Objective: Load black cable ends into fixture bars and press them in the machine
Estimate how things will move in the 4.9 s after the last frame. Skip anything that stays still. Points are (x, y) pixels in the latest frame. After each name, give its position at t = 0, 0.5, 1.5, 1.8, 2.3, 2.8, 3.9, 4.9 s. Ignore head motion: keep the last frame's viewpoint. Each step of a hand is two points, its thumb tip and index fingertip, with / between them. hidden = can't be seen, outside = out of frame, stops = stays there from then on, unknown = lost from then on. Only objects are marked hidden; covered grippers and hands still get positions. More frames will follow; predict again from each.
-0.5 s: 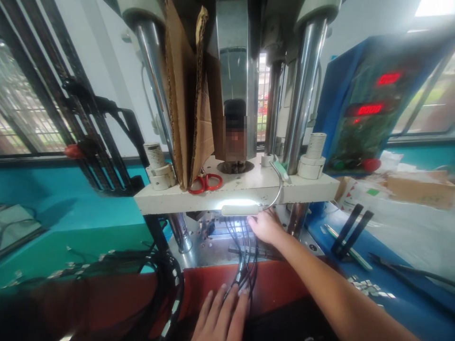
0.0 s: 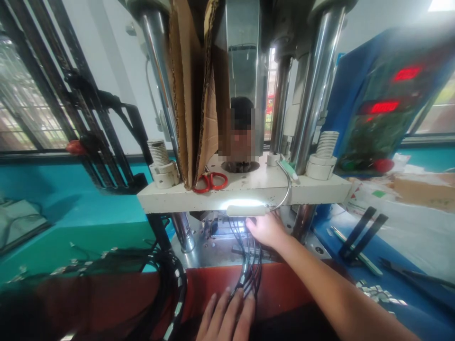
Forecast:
set of black cables with metal plugs: (250, 262) (251, 263) (250, 266) (249, 270) (250, 271) (246, 281) (249, 269) (248, 268)
right hand: (249, 219)/(251, 216) (245, 219)/(248, 217) (237, 223)/(240, 218) (232, 222)/(236, 218) (227, 222)/(233, 218) (224, 225)/(229, 216) (246, 224)/(248, 216) (248, 217)/(250, 214)

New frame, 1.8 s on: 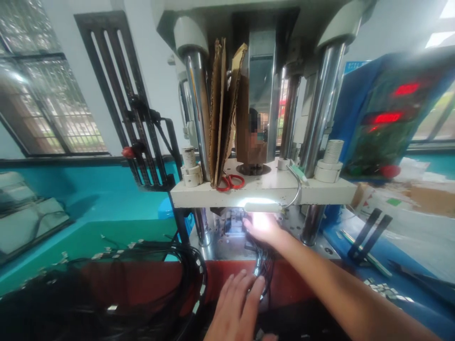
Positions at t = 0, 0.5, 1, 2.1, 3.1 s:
set of black cables with metal plugs: (262, 262) (263, 263) (259, 271) (261, 263) (261, 262)
left hand: (270, 339)/(262, 282) (267, 334)/(263, 282) (249, 303)/(258, 270) (250, 224)/(256, 212) (245, 229)/(255, 214)
right hand: (245, 220)/(248, 217) (240, 220)/(245, 217) (238, 222)/(242, 215) (258, 222)/(259, 216) (260, 216)/(261, 214)

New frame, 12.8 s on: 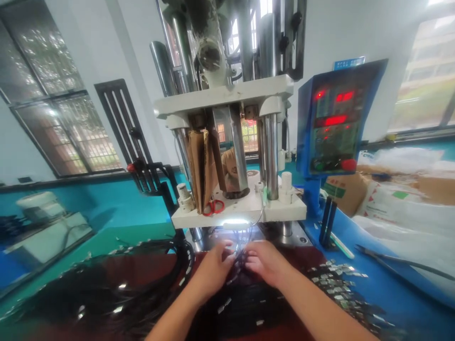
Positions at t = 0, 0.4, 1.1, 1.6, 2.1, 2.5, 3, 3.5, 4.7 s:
set of black cables with metal plugs: (238, 260) (223, 260) (234, 251) stops
handful of black cables with metal plugs: hidden hidden (238, 289) (234, 275) (234, 279) (234, 279) (234, 280) (234, 277) (237, 281)
left hand: (235, 253)/(235, 243) (267, 323)/(272, 300) (221, 298)/(223, 292) (219, 288)/(219, 286) (219, 287)/(219, 292) (218, 295)/(221, 288) (218, 288)/(221, 290) (221, 291)/(230, 277) (223, 288)/(233, 280)
right hand: (242, 252)/(242, 250) (239, 243)/(234, 240) (254, 283)/(251, 284) (250, 277)/(254, 283) (246, 283)/(247, 288) (244, 283)/(248, 291) (244, 284)/(247, 289) (248, 276)/(248, 280) (258, 282)/(252, 282)

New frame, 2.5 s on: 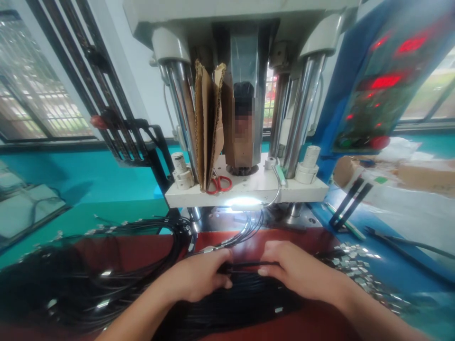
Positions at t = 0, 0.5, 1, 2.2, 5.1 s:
left hand: (229, 284)/(231, 274) (230, 276)/(232, 277) (233, 279)/(241, 262) (235, 275)/(244, 265) unknown
right hand: (261, 270)/(263, 276) (261, 271)/(261, 275) (264, 262)/(264, 266) (273, 266)/(265, 266) (330, 299)/(328, 300)

